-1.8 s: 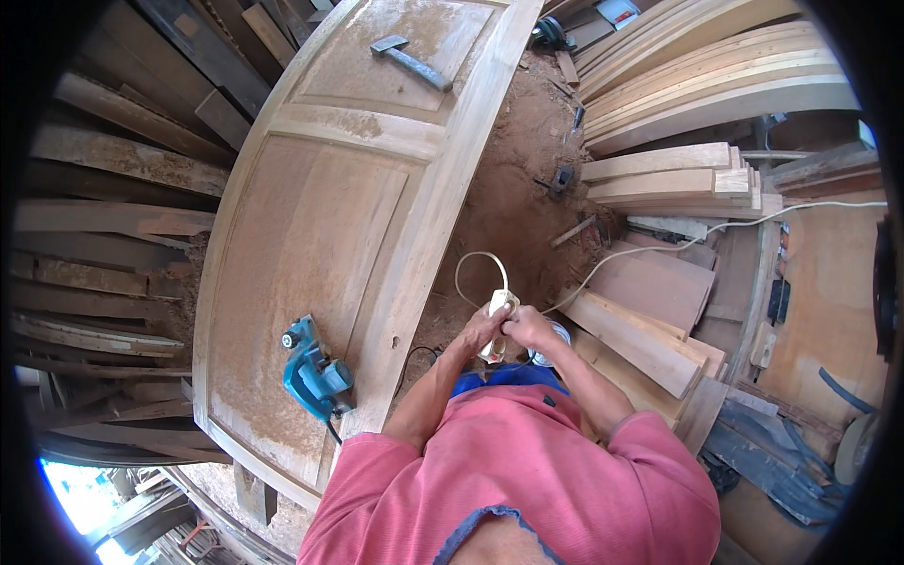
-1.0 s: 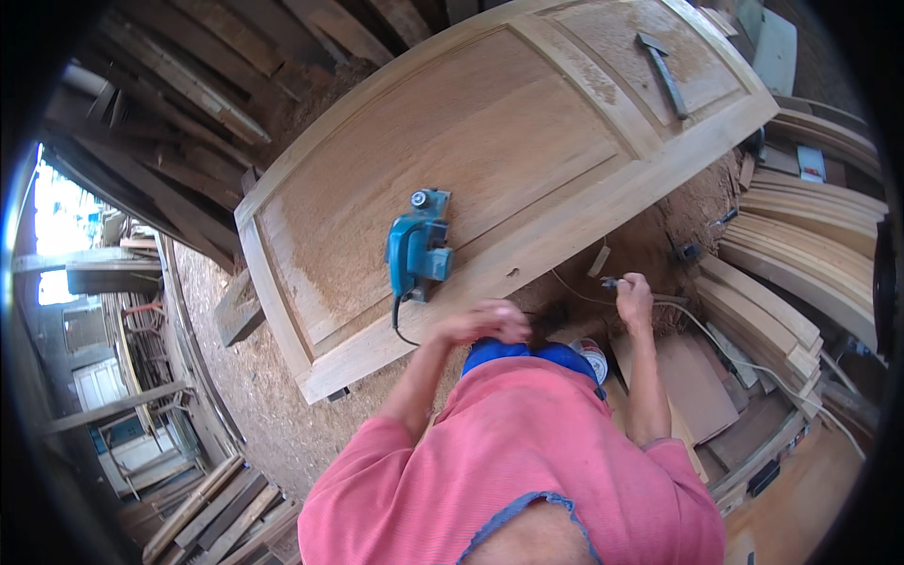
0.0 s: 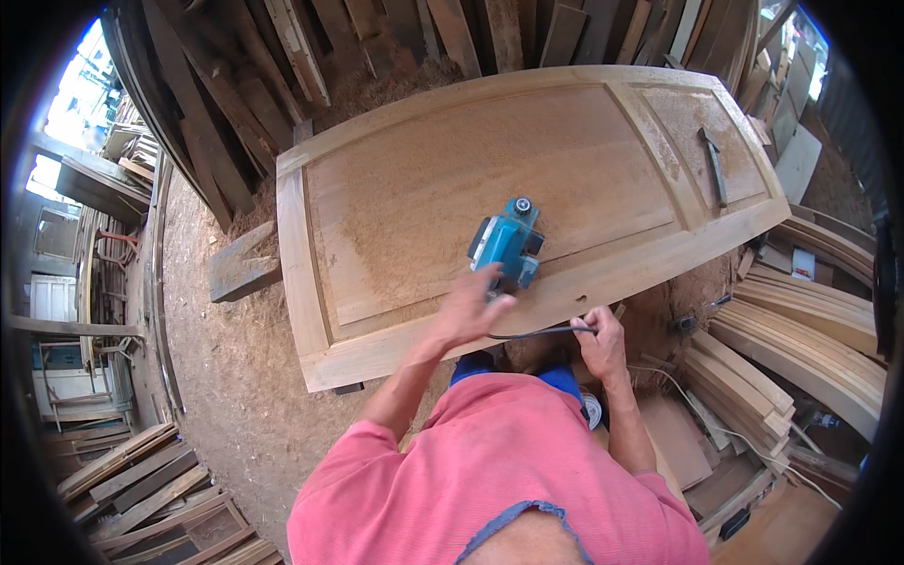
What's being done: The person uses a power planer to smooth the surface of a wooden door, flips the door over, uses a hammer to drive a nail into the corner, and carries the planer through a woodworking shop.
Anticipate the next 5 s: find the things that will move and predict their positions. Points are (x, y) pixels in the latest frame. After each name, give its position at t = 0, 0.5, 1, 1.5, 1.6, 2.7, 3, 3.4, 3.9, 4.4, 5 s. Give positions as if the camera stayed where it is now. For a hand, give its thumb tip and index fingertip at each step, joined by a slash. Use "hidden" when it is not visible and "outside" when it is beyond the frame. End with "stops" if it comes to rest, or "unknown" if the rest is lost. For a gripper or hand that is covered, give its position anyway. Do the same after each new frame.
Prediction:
left hand: (511, 307)/(498, 273) (468, 204)/(469, 211) (500, 219)/(496, 215) (494, 231)/(498, 221) (495, 229)/(501, 220) (471, 240)/(484, 242) (489, 253)/(490, 249) (487, 239)/(485, 234) (485, 231)/(485, 220) (462, 249)/(463, 240) (456, 309)/(460, 303)
right hand: (575, 320)/(588, 326) (592, 329)/(598, 329) (559, 348)/(560, 349) (480, 328)/(489, 323) (481, 338)/(489, 333) (478, 246)/(485, 235) (497, 245)/(505, 245) (535, 214)/(538, 218) (566, 311)/(563, 311) (501, 362)/(510, 364) (483, 322)/(484, 312)

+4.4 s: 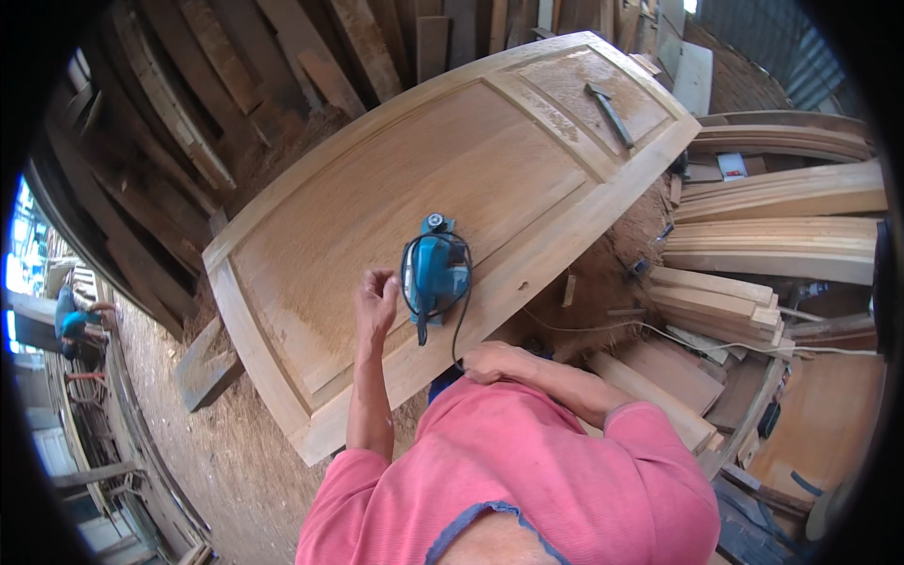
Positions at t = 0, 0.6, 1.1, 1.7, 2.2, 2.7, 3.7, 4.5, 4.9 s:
left hand: (396, 283)/(393, 274) (410, 340)/(412, 333) (405, 247)/(401, 248) (447, 379)/(447, 375) (345, 344)/(344, 336) (404, 241)/(411, 233) (415, 261)/(410, 239) (412, 273)/(411, 255) (427, 275)/(423, 259)
right hand: (472, 373)/(482, 372) (437, 343)/(435, 334) (466, 240)/(473, 243) (433, 341)/(429, 353) (432, 322)/(428, 330) (468, 245)/(474, 236) (444, 242)/(443, 222) (433, 261)/(443, 260) (431, 260)/(435, 271)

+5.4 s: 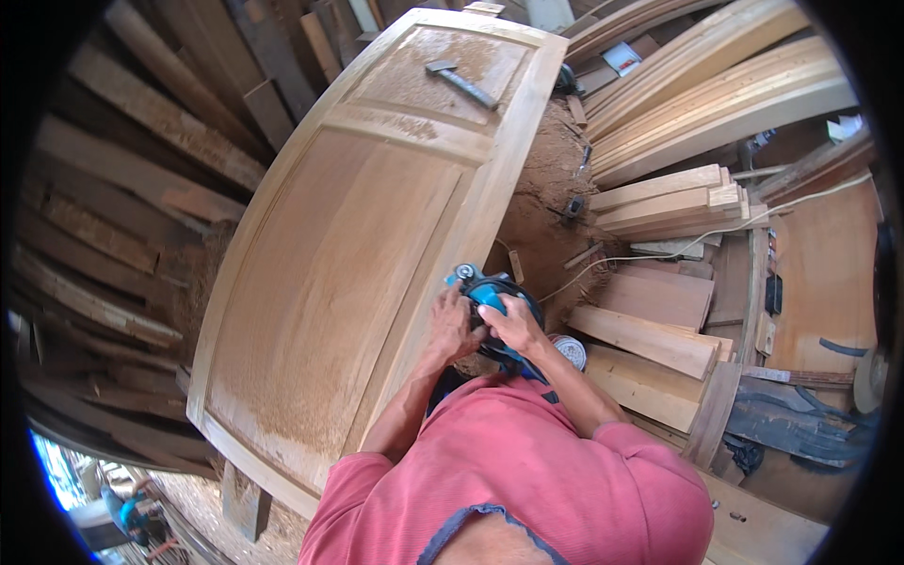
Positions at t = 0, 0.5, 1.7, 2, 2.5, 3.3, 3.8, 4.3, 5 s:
teal power planer with black cord: (494, 311) (608, 288) (648, 215) (644, 182) (622, 126) (584, 56) (537, 45) (523, 54) (520, 61)
grey metal hammer: (460, 82) (460, 82) (448, 81) (437, 81) (422, 82) stops
left hand: (481, 329)/(466, 305) (586, 259)/(573, 241) (476, 109)/(463, 104) (457, 107)/(448, 102) (489, 60)/(471, 47) (512, 35)/(492, 29) (464, 28)/(444, 23) stops
right hand: (482, 309)/(487, 313) (599, 275)/(599, 289) (647, 214)/(646, 222) (637, 183)/(636, 193) (621, 129)/(626, 138) (582, 58)/(587, 63) (537, 47)/(538, 49) (522, 60)/(522, 62) (525, 60)/(526, 63)

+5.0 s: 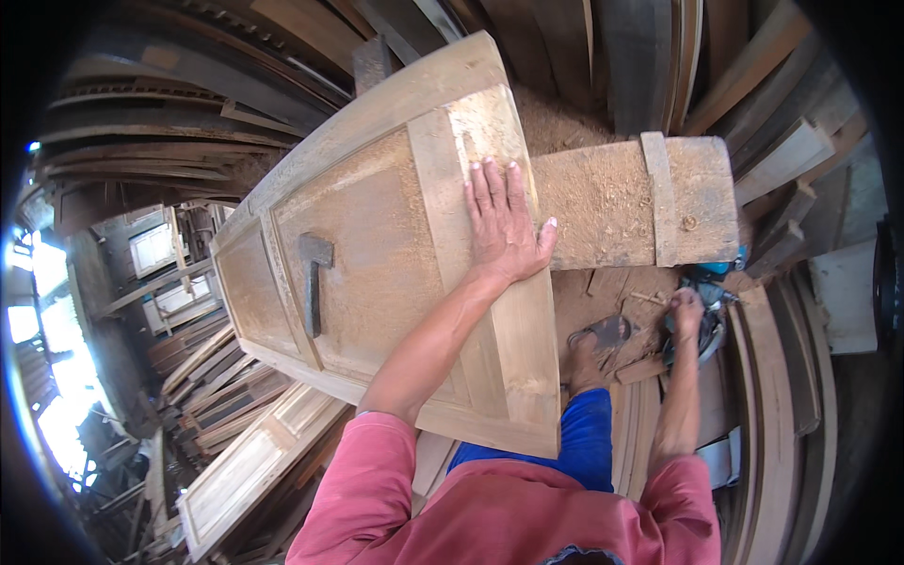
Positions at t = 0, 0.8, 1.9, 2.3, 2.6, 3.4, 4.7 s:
left hand: (547, 221)/(507, 164) (506, 436)/(509, 409) (406, 404)/(392, 379) (358, 408)/(353, 398) (362, 430)/(367, 426) (337, 405)/(341, 401) (304, 379)/(310, 379)
right hand: (681, 290)/(675, 294) (522, 387)/(555, 363) (377, 376)/(377, 362) (341, 376)/(326, 353) (341, 378)/(333, 356) (273, 353)/(270, 341) (251, 340)/(248, 331)

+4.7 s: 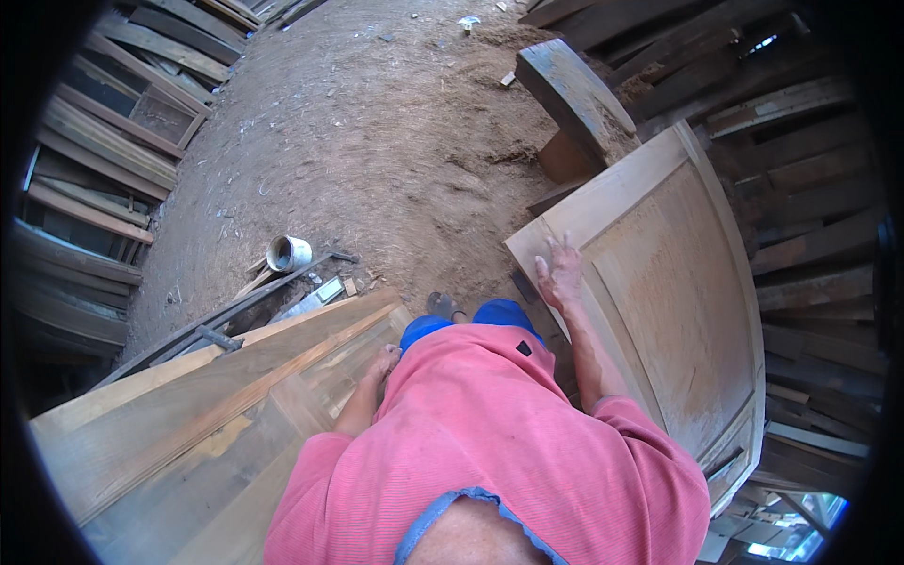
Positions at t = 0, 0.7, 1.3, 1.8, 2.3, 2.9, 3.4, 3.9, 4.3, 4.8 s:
left hand: (400, 346)/(398, 347) (505, 253)/(496, 240) (512, 254)/(508, 242) (519, 251)/(511, 245) (514, 241)/(510, 243) (502, 232)/(502, 237) (504, 200)/(503, 202) (591, 317)/(616, 311) (592, 373)/(623, 363) (599, 361)/(625, 348)
right hand: (538, 263)/(552, 240) (614, 293)/(632, 279) (619, 294)/(637, 282) (621, 294)/(639, 282) (616, 297)/(634, 281) (620, 291)/(636, 282) (557, 422)/(549, 424) (493, 411)/(480, 406) (474, 432)/(465, 424) (515, 478)/(509, 472)

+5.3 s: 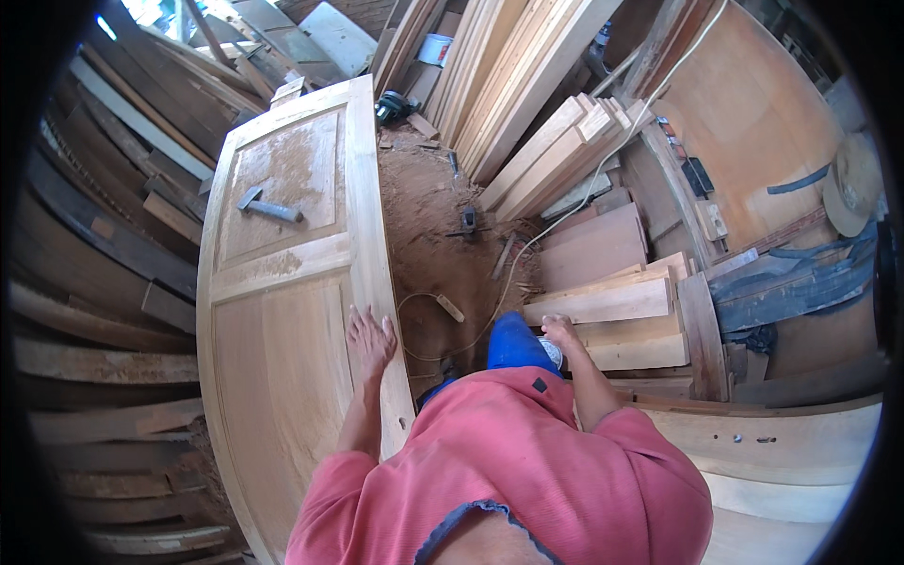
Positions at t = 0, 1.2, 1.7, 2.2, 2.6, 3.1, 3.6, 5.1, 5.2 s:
small nail: hidden hidden hidden hidden (452, 163) (393, 150) (316, 153) (333, 127) (333, 127)
left hand: (388, 322)/(366, 308) (390, 315)/(350, 309) (396, 271)/(373, 289) (405, 264)/(379, 279) (451, 168)/(436, 161) (391, 150)/(395, 153) (321, 150)/(318, 155) (334, 128)/(331, 135) (334, 128)/(330, 135)
right hand: (543, 320)/(543, 323) (672, 173)/(674, 176) (677, 187)/(681, 186) (632, 194)/(638, 199) (471, 159)/(468, 158) (423, 120)/(422, 124) (431, 129)/(434, 134) (447, 133)/(445, 140) (450, 130)/(450, 138)

